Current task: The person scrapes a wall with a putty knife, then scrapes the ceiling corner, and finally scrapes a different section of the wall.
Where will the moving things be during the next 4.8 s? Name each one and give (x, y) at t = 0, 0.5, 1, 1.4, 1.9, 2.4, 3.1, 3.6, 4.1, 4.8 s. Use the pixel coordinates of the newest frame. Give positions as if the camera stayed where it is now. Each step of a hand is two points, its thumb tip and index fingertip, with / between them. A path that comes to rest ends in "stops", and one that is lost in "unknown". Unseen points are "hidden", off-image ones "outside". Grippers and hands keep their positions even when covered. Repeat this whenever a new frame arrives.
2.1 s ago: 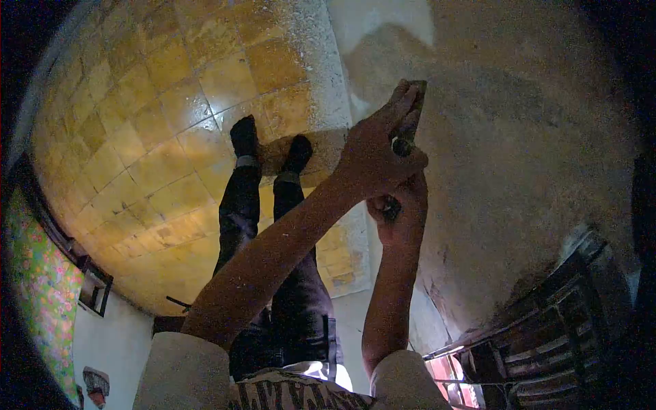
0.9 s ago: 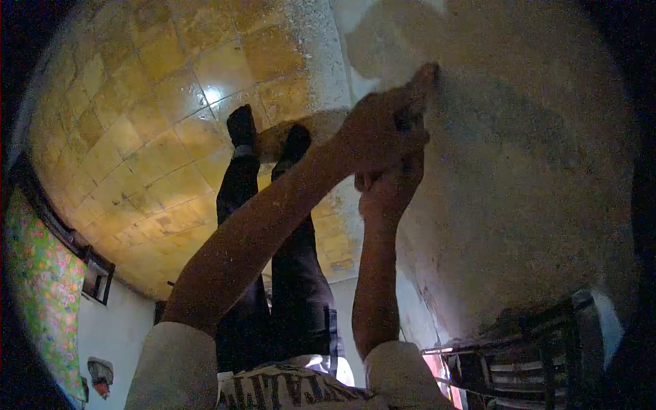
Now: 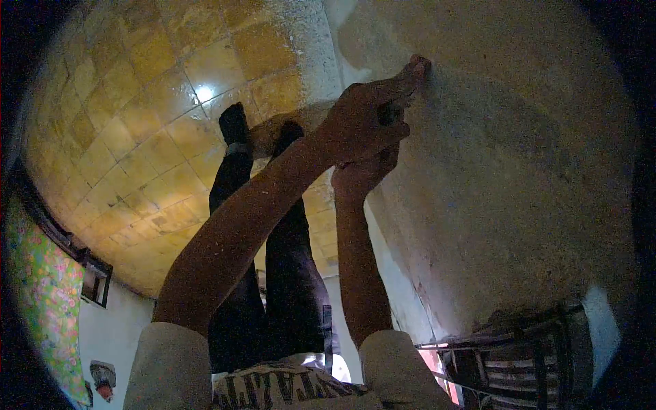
metal putty knife: (390, 114) (387, 116) (383, 115) (389, 98) (396, 122) (402, 128) (420, 153) (441, 117) (455, 186) (474, 180)
left hand: (403, 136)/(414, 82) (400, 134)/(414, 80) (391, 124)/(414, 70) (402, 103)/(414, 56) (406, 137)/(422, 77) (416, 149)/(437, 72) (432, 163)/(458, 87) (462, 154)/(472, 48) (473, 201)/(500, 91) (487, 197)/(522, 84)
right hand: (367, 131)/(379, 117) (363, 130)/(377, 119) (359, 121)/(376, 113) (365, 117)/(382, 103) (369, 136)/(384, 127) (361, 145)/(385, 137) (367, 165)/(405, 151) (405, 156)/(430, 142) (434, 209)/(453, 177) (460, 228)/(476, 185)

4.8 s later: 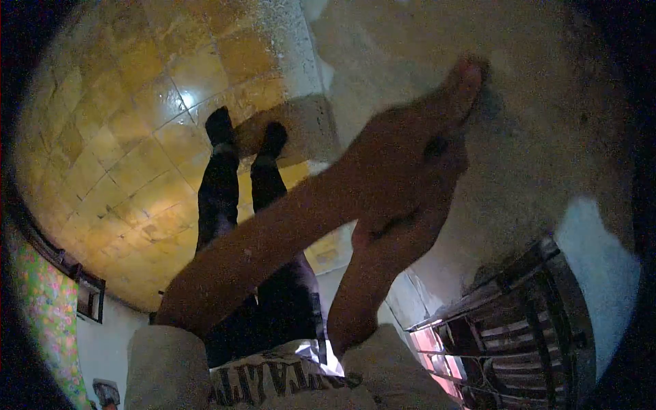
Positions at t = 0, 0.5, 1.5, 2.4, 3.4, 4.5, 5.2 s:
metal putty knife: (438, 149) (445, 188) (411, 160) (344, 80) (336, 61) (336, 61) (341, 50)
left hand: (451, 162)/(469, 72) (461, 189)/(481, 97) (428, 164)/(441, 96) (354, 74)/(362, 43) (337, 54)/(353, 25) (331, 54)/(345, 29) (339, 47)/(348, 16)
right hand: (430, 185)/(442, 155) (441, 202)/(454, 178) (371, 170)/(405, 154) (335, 89)/(325, 94) (305, 73)/(320, 71) (306, 70)/(321, 63) (312, 62)/(326, 58)

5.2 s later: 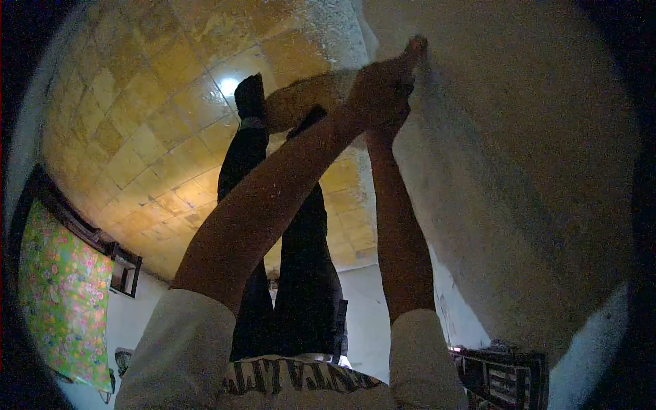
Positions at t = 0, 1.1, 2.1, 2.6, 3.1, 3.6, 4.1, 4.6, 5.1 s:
metal putty knife: (407, 82) (406, 82) (423, 126) (423, 85) (417, 93) (423, 114) (406, 100) (415, 94) (417, 61)
left hand: (407, 82)/(418, 45) (413, 85)/(423, 46) (430, 130)/(445, 89) (427, 93)/(429, 52) (418, 101)/(427, 60) (422, 120)/(433, 77) (415, 101)/(422, 65) (414, 95)/(421, 57) (420, 61)/(416, 22)
right hand: (372, 89)/(388, 84) (375, 92)/(385, 95) (378, 128)/(393, 124) (377, 102)/(396, 96) (372, 105)/(389, 98) (372, 129)/(388, 124) (357, 111)/(375, 107) (367, 108)/(384, 99) (382, 89)/(393, 82)

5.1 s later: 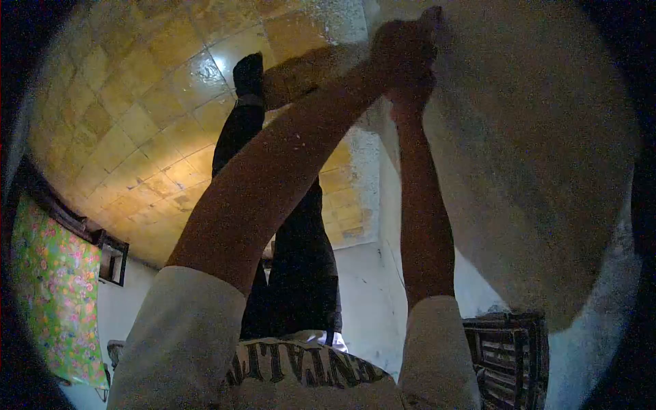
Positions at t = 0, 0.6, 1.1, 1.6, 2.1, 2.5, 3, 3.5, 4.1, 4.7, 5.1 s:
metal putty knife: (426, 53) (437, 48) (409, 134) (442, 271) outside outside outside (333, 399) (329, 388) (328, 375) (336, 369)
left hand: (433, 55)/(433, 20) (444, 44)/(439, 25) (417, 145)/(417, 117) (447, 302)/(445, 276) outside/(423, 403) outside outside (328, 405)/(327, 398) (326, 392)/(327, 389) (329, 378)/(329, 375) (335, 371)/(334, 370)
right hand: (389, 75)/(400, 69) (410, 53)/(409, 51) (391, 151)/(384, 155) (415, 279)/(406, 261) outside/(429, 409) outside outside (320, 403)/(321, 397) (323, 392)/(322, 386) (326, 376)/(324, 372) (330, 371)/(329, 368)

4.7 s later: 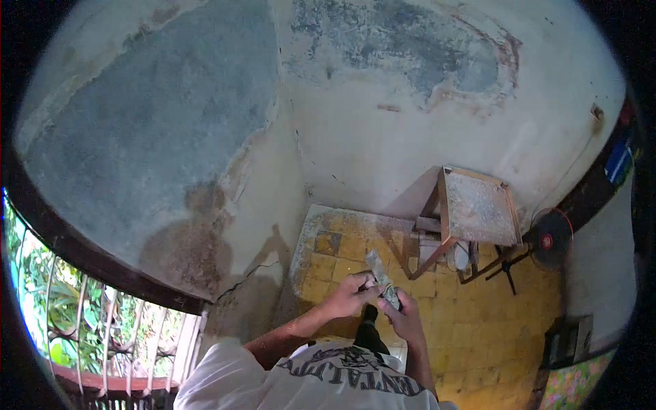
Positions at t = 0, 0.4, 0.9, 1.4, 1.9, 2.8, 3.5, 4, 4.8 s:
metal putty knife: (383, 280) (385, 207) (352, 155) (321, 131) (308, 118) (293, 110) (286, 112) stops
left hand: (380, 289)/(379, 287) (388, 212)/(387, 220) (352, 157)/(350, 165) (321, 133)/(321, 139) (306, 117)/(306, 122) (300, 107)/(294, 117) (286, 101)/(288, 110) (288, 99)/(291, 103) (286, 96)/(288, 101)
right hand: (381, 302)/(383, 300) (398, 223)/(399, 222) (360, 169)/(360, 164) (330, 140)/(329, 138) (317, 124)/(313, 123) (290, 112)/(287, 109) (280, 110)/(282, 108) stops

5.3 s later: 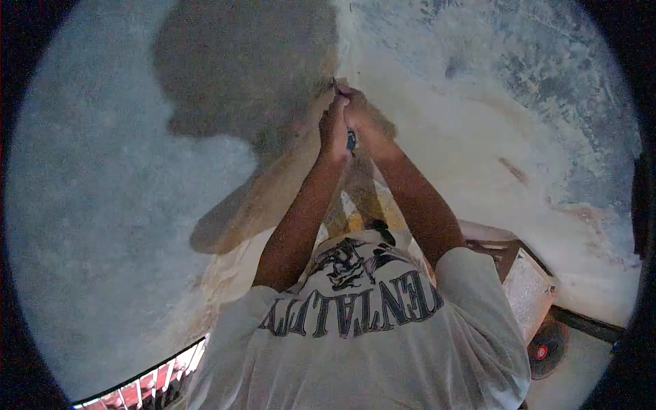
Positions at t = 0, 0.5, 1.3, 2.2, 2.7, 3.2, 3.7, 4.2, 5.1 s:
metal putty knife: (343, 111) (344, 105) (345, 98) (347, 91) (350, 85) (351, 89) (355, 87) (359, 80) (356, 79)
left hand: (342, 100)/(348, 105) (341, 94)/(350, 99) (338, 86)/(347, 86) (342, 87)/(354, 86) (347, 77)/(357, 79) (349, 78)/(359, 77) (349, 74)/(361, 75) (355, 78)/(363, 75) (349, 66)/(358, 71)
right hand: (334, 104)/(335, 95) (336, 87)/(331, 84) (336, 78)/(335, 73) (341, 83)/(341, 75) (335, 79)/(340, 68) (340, 72)/(343, 62) (343, 68)/(346, 59) (342, 68)/(347, 67) (339, 67)/(344, 60)

